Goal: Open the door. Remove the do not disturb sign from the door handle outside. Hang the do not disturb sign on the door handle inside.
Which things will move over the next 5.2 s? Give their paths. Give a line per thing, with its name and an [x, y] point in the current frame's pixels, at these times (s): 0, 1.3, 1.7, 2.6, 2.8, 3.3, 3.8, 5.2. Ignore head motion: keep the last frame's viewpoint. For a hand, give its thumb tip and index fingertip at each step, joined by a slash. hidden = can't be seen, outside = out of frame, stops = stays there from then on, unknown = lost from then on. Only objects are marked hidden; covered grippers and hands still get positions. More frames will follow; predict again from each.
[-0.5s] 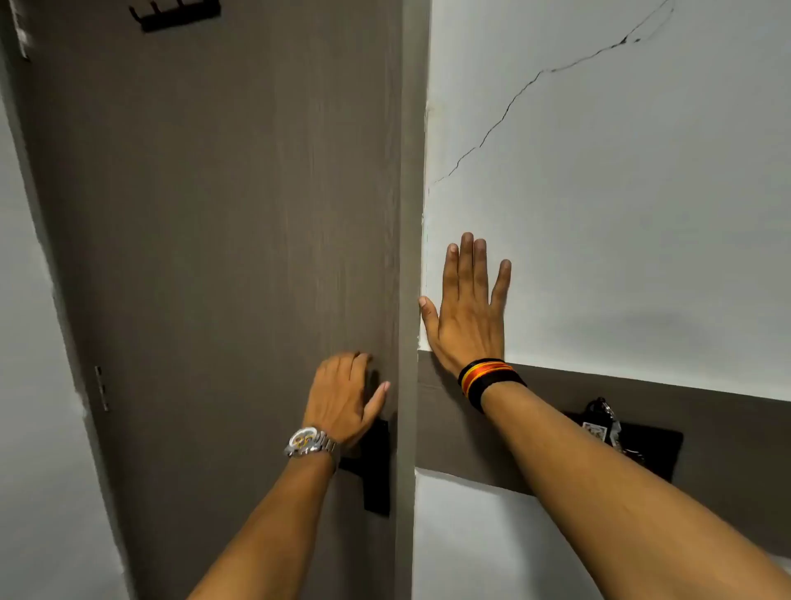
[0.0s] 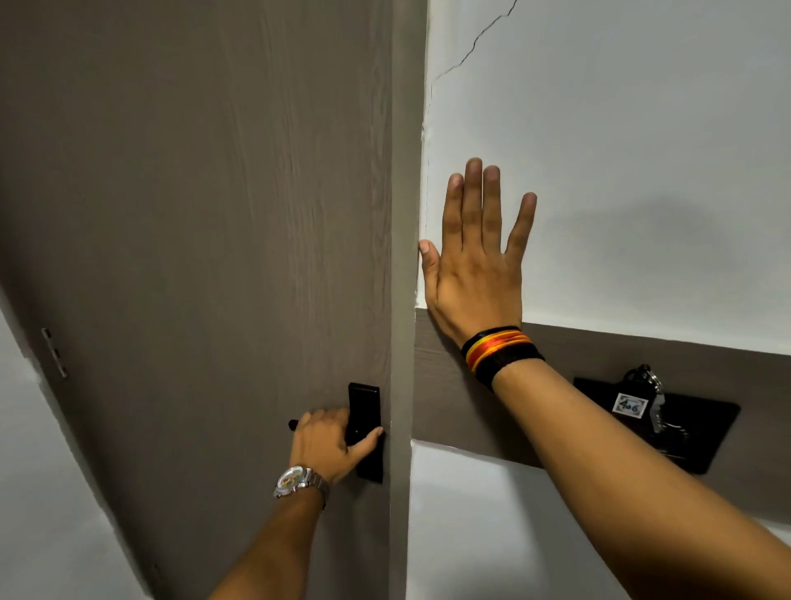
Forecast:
brown wooden door: [229, 278] [144, 292] [82, 353] [23, 410] [34, 402] [29, 399] [47, 393] [198, 250]
white do not disturb sign: hidden [341, 573] [341, 573] outside [218, 594] [227, 493] [315, 435] [521, 336]
left hand: [380, 428]/[345, 437] [272, 543]/[243, 573] outside outside outside outside outside [364, 435]/[332, 461]
right hand: [430, 237]/[465, 175] [402, 330]/[398, 288] outside outside outside [217, 484]/[217, 500] [284, 400]/[323, 416] [473, 294]/[517, 295]

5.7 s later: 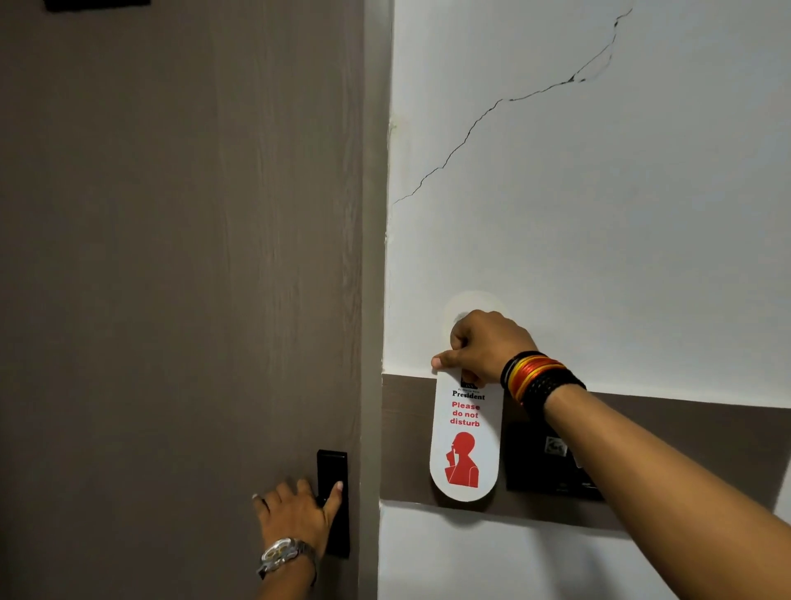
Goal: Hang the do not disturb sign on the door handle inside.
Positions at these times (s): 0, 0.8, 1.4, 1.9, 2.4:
white do not disturb sign: [468, 398] [441, 408] outside outside outside
left hand: [340, 479]/[307, 492] [415, 426]/[422, 423] outside outside outside
right hand: [431, 360]/[465, 363] [396, 360]/[429, 362] outside outside outside

